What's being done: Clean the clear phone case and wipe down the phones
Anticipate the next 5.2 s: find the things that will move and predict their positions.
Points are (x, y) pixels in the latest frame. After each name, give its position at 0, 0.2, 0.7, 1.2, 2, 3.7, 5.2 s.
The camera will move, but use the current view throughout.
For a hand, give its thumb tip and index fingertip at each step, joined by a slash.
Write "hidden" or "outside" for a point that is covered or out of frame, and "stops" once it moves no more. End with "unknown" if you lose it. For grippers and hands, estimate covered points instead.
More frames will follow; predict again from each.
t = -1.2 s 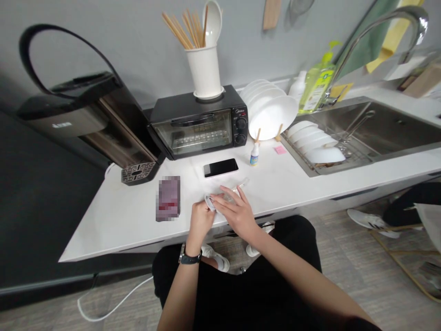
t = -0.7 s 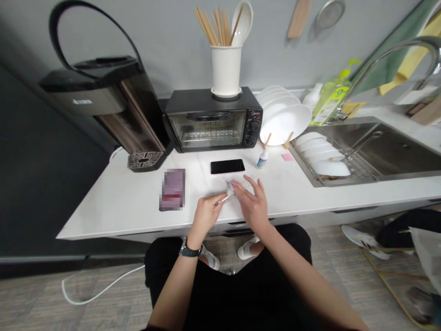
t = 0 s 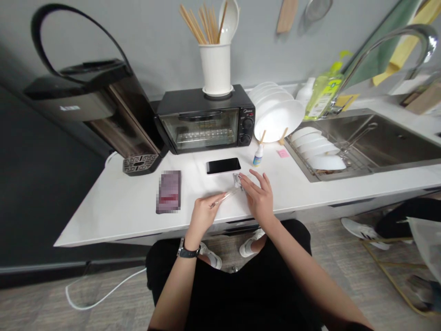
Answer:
clear phone case: (229, 193) (225, 193) (229, 193) (218, 188) (226, 183) hidden (226, 184)
small white cleaning wipe: (237, 180) (212, 195) (234, 186) (220, 185) (220, 185) (217, 188) (225, 185)
left hand: (222, 199)/(228, 197) (216, 200)/(219, 210) (221, 199)/(228, 199) (217, 190)/(217, 193) (223, 184)/(229, 189) unknown
right hand: (246, 188)/(233, 181) (227, 200)/(213, 196) (248, 190)/(235, 186) (229, 192)/(217, 186) (232, 188)/(217, 185) (237, 191)/(220, 187) (239, 187)/(224, 181)

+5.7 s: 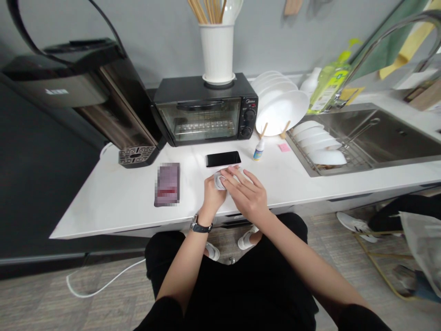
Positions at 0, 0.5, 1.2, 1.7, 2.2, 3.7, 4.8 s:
clear phone case: (226, 177) (234, 177) (236, 177) (235, 181) (235, 180) stops
small white cleaning wipe: (220, 181) (240, 173) (241, 173) (236, 184) (232, 186) (241, 173) (239, 177)
left hand: (228, 177)/(236, 169) (232, 178)/(241, 174) (231, 179)/(242, 170) stops
right hand: (232, 188)/(215, 182) (250, 182)/(239, 167) (252, 181)/(239, 170) (246, 185)/(235, 183) (242, 191)/(232, 181) (249, 184)/(241, 168) (244, 188)/(239, 173)

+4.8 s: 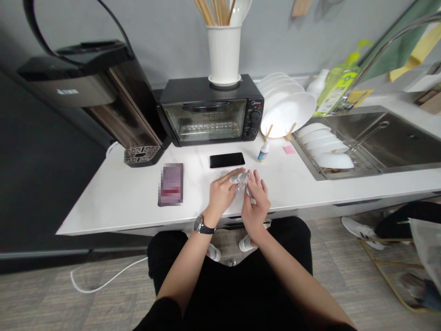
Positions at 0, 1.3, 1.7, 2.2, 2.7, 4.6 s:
small white cleaning wipe: (243, 179) (230, 185) (242, 174) (233, 186) (239, 174) (227, 185)
right hand: (247, 190)/(244, 175) (240, 197)/(228, 192) (253, 183)/(245, 171) (241, 200)/(227, 196) (250, 185)/(243, 171) (238, 201)/(225, 192)

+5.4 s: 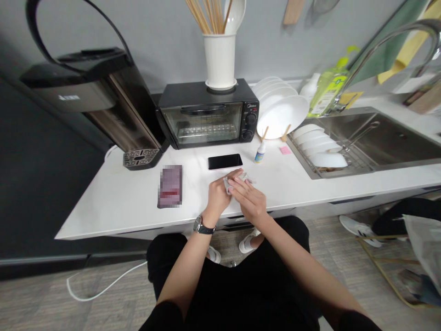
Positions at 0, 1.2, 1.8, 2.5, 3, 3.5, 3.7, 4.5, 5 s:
clear phone case: (238, 180) (242, 179) (240, 182) (235, 188) (234, 186) (232, 186) (231, 186) (231, 181) (233, 189)
small white cleaning wipe: (229, 184) (238, 177) (249, 175) (233, 184) (244, 174) (209, 191) (225, 185) (215, 188) (241, 176)
left hand: (232, 182)/(241, 179) (233, 182)/(242, 181) (233, 186)/(237, 182) (226, 192)/(230, 196) (227, 192)/(232, 192) unknown
right hand: (243, 194)/(230, 185) (248, 192)/(235, 182) (255, 183)/(247, 173) (245, 194)/(230, 183) (253, 189)/(239, 174) (221, 207)/(205, 194) (240, 195)/(223, 184) (230, 202)/(214, 192) (253, 190)/(238, 173)

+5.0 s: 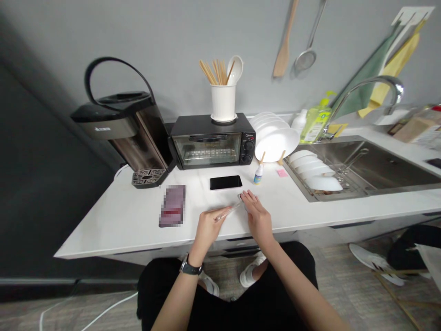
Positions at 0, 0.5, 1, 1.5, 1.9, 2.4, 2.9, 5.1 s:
small white cleaning wipe: (241, 197) (218, 210) (236, 198) (226, 206) (240, 195) (224, 207) (231, 201) (214, 211)
right hand: (253, 211)/(238, 194) (233, 222)/(215, 211) (246, 214)/(232, 195) (243, 217)/(225, 204) (251, 212)/(237, 193) (240, 217)/(224, 208) (242, 216)/(228, 200) (224, 227)/(209, 216)

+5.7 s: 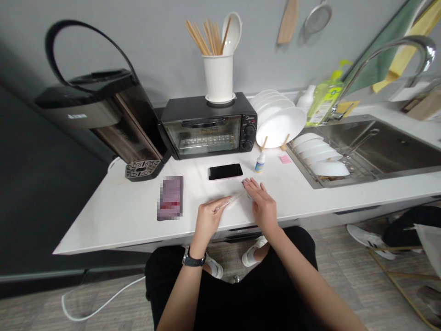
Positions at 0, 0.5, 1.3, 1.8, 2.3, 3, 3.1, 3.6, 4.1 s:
small white cleaning wipe: (245, 183) (214, 202) (209, 202) (246, 184) (217, 202) (210, 200) (211, 200) (235, 187) (236, 188)
left hand: (228, 202)/(233, 199) (218, 207)/(220, 219) (219, 208)/(220, 217) (230, 203)/(235, 200) (221, 205)/(221, 218) (219, 205)/(219, 216) (219, 204)/(218, 218) (227, 202)/(232, 203) (227, 203)/(233, 202)
right hand: (259, 199)/(242, 181) (229, 216)/(211, 207) (222, 220)/(203, 207) (260, 200)/(243, 182) (232, 215)/(212, 205) (223, 216)/(204, 202) (225, 217)/(205, 205) (248, 203)/(230, 186) (253, 201)/(234, 189)

